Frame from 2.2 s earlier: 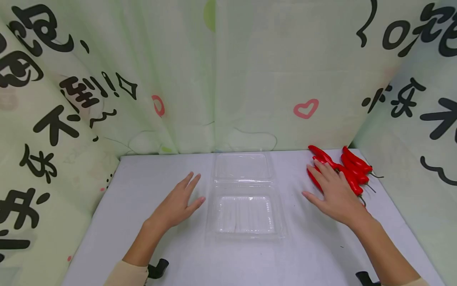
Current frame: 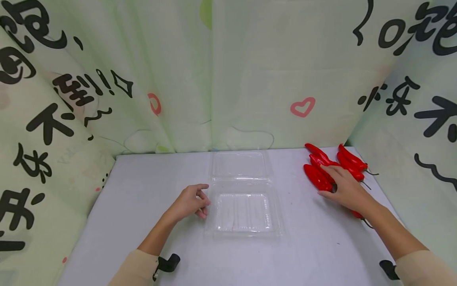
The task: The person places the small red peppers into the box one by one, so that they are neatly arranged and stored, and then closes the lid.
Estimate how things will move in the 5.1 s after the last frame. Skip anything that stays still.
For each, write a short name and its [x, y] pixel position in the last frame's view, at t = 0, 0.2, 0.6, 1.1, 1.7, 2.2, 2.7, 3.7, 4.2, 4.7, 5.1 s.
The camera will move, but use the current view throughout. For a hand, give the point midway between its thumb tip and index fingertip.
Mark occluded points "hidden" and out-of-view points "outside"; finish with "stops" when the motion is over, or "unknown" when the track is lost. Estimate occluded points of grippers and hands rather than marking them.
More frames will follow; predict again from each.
slender red pepper: [318, 178] [318, 178] [318, 178] [316, 178] [315, 178] [311, 178] [309, 179] [310, 180] [310, 178] [302, 177] [287, 176]
right hand: [325, 181] [322, 181] [321, 182] [319, 183] [318, 181] [316, 182] [315, 183] [317, 183] [317, 180] [309, 180] [295, 179]

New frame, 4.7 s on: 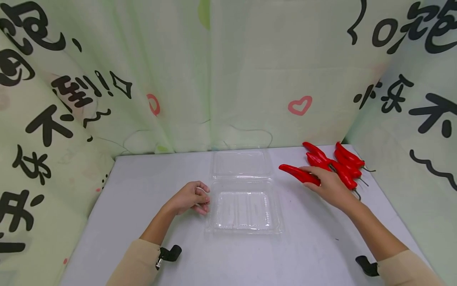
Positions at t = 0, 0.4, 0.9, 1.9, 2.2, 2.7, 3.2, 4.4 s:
slender red pepper: [300, 174] [285, 173] [266, 177] [244, 184] [242, 187] [239, 190] stops
right hand: [307, 178] [293, 177] [275, 180] [253, 185] [252, 187] [248, 190] stops

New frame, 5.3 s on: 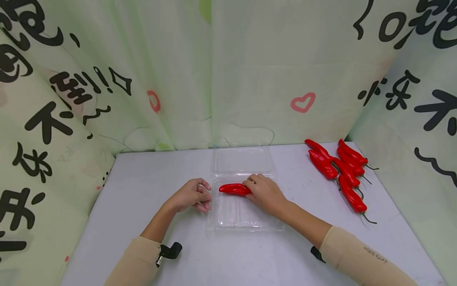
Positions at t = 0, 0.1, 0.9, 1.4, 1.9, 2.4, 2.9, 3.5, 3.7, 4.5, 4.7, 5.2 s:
right hand: [251, 190] [251, 190] [256, 187] [278, 180] [310, 177] [342, 182] [355, 191] [356, 197] [355, 198] [353, 197] [354, 196] [355, 194]

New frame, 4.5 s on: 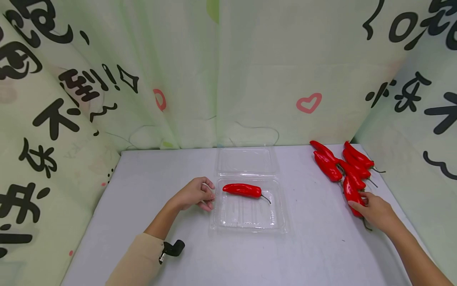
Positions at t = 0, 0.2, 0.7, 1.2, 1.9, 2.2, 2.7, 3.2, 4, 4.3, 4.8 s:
long red pepper: [353, 197] [355, 197] [356, 192] [353, 188] [335, 181] [322, 178] [299, 175] [278, 177] [255, 186] [247, 190] [242, 194]
right hand: [358, 199] [360, 199] [361, 197] [356, 192] [339, 184] [328, 183] [307, 179] [287, 179] [264, 187] [258, 192] [253, 195]

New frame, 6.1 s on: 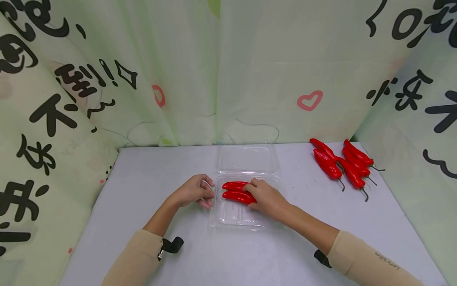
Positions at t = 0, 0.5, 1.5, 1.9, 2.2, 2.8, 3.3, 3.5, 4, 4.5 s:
right hand: [252, 199] [252, 199] [254, 198] [260, 195] [271, 188] [297, 174] [315, 165] [321, 161] [330, 163] [330, 166]

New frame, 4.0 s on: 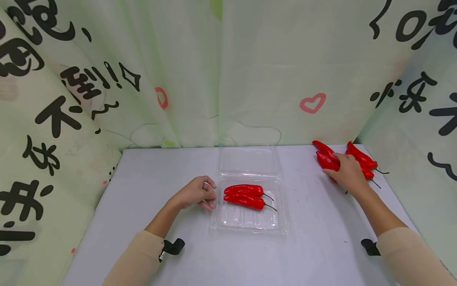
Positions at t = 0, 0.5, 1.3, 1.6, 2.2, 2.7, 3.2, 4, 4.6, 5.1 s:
plump red pepper: [329, 165] [328, 167] [326, 167] [326, 167] [325, 167] [323, 165] [316, 166] [292, 172] [274, 179] [259, 187]
right hand: [333, 165] [333, 168] [332, 171] [332, 171] [332, 171] [331, 170] [323, 169] [300, 176] [282, 182] [269, 190]

